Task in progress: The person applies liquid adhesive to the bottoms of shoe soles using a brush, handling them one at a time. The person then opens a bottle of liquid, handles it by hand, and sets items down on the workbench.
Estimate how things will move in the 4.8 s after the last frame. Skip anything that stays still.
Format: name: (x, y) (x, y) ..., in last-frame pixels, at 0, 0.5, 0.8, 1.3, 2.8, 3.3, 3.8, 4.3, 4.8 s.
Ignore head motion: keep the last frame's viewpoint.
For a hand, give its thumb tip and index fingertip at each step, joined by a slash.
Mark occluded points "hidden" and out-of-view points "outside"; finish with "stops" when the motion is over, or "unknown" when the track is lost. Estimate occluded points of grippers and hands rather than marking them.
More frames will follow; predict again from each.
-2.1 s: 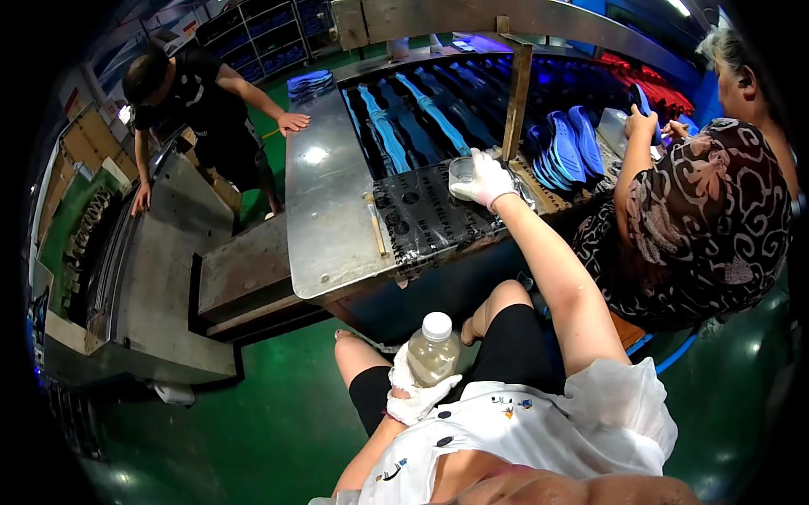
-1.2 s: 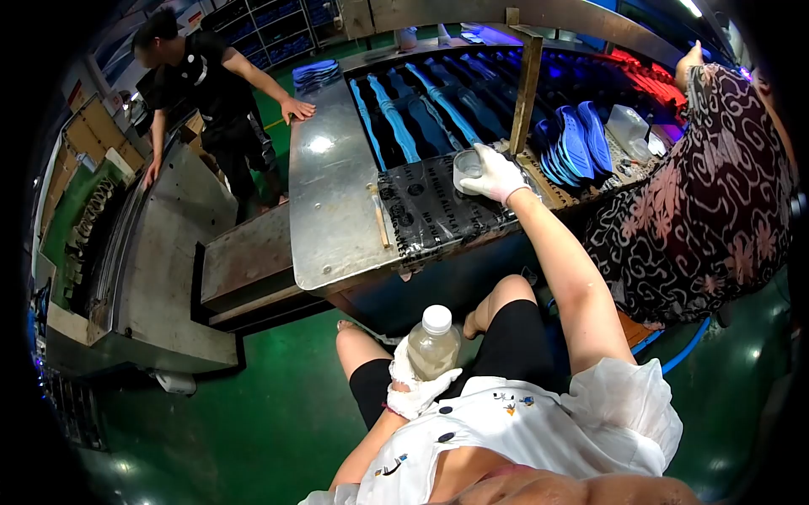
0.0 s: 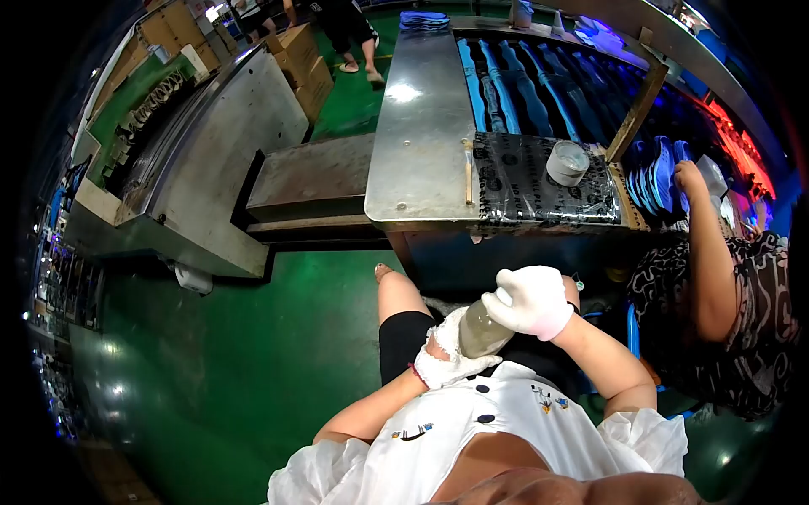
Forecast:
clear plastic bottle: (482, 330) (477, 338) (475, 325) (485, 302) (543, 168) (541, 173) stops
left hand: (498, 360)/(484, 311) (492, 369)/(490, 323) (487, 360)/(482, 307) (502, 340)/(490, 278) (555, 190)/(548, 154) (552, 188)/(546, 169) (552, 194)/(541, 180) (555, 192)/(542, 182) (559, 190)/(545, 178)
right hand: (488, 298)/(511, 296) (481, 327)/(498, 312) (497, 328)/(483, 303) (515, 305)/(513, 266) (504, 288)/(503, 289) stops

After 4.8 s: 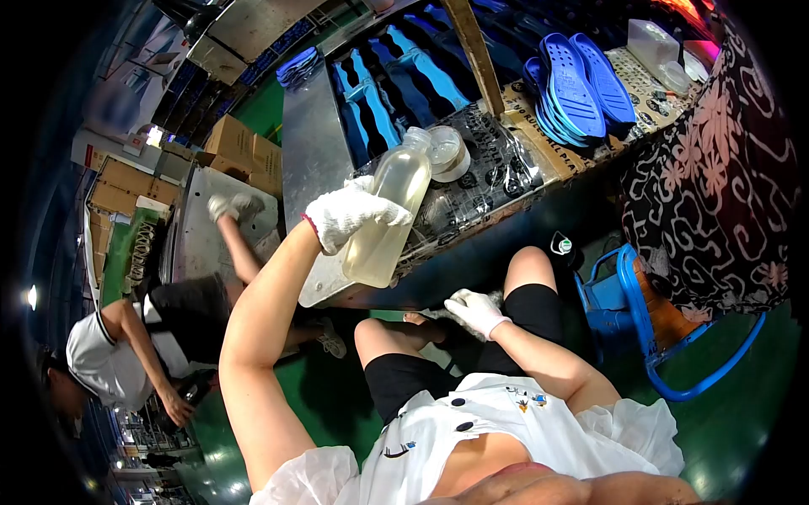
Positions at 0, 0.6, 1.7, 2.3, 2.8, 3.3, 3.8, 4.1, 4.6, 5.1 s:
clear plastic bottle: (388, 211) (393, 194) (378, 245) (395, 208) (393, 207) (376, 191) (408, 328) (409, 350) (415, 362) (431, 355)
white bottle cap: hidden hidden hidden hidden hidden hidden (460, 275) (400, 329) (391, 372) hidden
left hand: (405, 219)/(402, 202) (408, 208)/(399, 179) (392, 263)/(388, 223) (409, 213)/(411, 195) (409, 210)/(408, 195) (393, 225)/(377, 176) (432, 364)/(396, 313) (427, 386)/(405, 336) (428, 396)/(407, 345) (442, 379)/(422, 340)
right hand: (446, 303)/(453, 307) (449, 304)/(456, 298) (457, 294)/(462, 303) (450, 296)/(453, 305) (449, 297)/(453, 306) (455, 298)/(454, 291) (462, 293)/(455, 262) (417, 349)/(388, 316) (406, 389)/(385, 361) (420, 391)/(420, 353)

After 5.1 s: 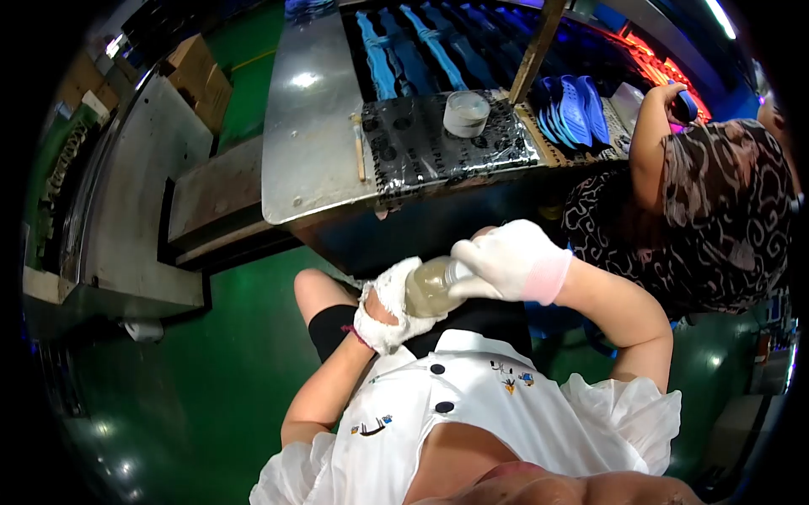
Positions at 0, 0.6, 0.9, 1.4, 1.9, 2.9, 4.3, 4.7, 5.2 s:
clear plastic bottle: (432, 287) (436, 296) (436, 299) (426, 298) (411, 277) hidden (413, 287) stops
left hand: (440, 316)/(426, 269) (449, 315)/(436, 286) (448, 319)/(437, 283) (434, 323)/(423, 281) (406, 291)/(381, 257) (312, 291)/(306, 282) (318, 290)/(311, 287) stops
right hand: (463, 298)/(465, 256) (467, 294)/(468, 264) (468, 296)/(464, 273) (457, 296)/(458, 267) (414, 276)/(420, 257) (420, 309)/(430, 303) (377, 234)/(370, 230) (409, 227)/(404, 228) (435, 158)/(434, 151)

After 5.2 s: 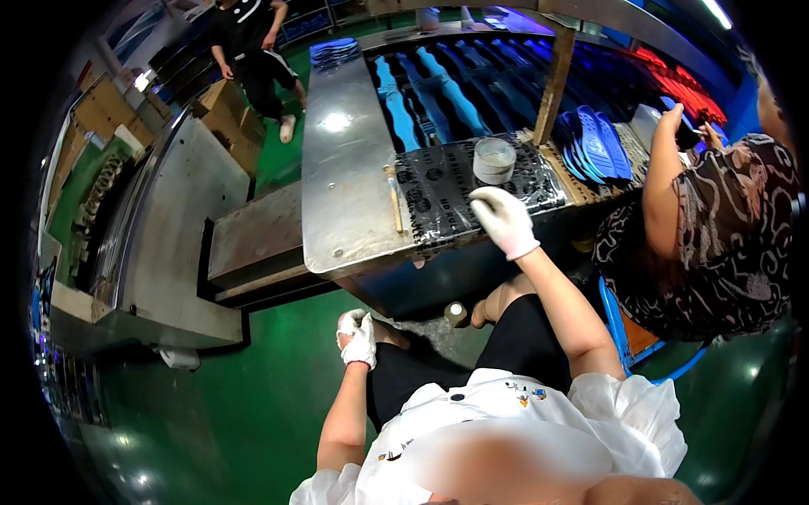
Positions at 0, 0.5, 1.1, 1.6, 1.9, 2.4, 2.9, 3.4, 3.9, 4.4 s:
wooden-handled brush: (394, 199) (393, 186) (429, 174) (446, 183) (522, 139) (520, 144) (527, 146) (525, 157) stops
left hand: (368, 317)/(362, 316) (365, 319)/(358, 317) (366, 319)/(359, 318) (365, 319)/(359, 317) (365, 318)/(359, 316) (367, 319)/(361, 316) (366, 319)/(361, 316) (366, 318)/(361, 316) (369, 318)/(364, 318) (441, 314)/(440, 317)
right hand: (475, 204)/(474, 197) (397, 223)/(400, 221) (464, 162)/(463, 157) (488, 185)/(486, 171) (544, 140)/(547, 135) (535, 132)/(541, 134) (547, 138)/(547, 140) (553, 158)/(550, 158) (558, 154)/(552, 156) (556, 151)/(544, 146)

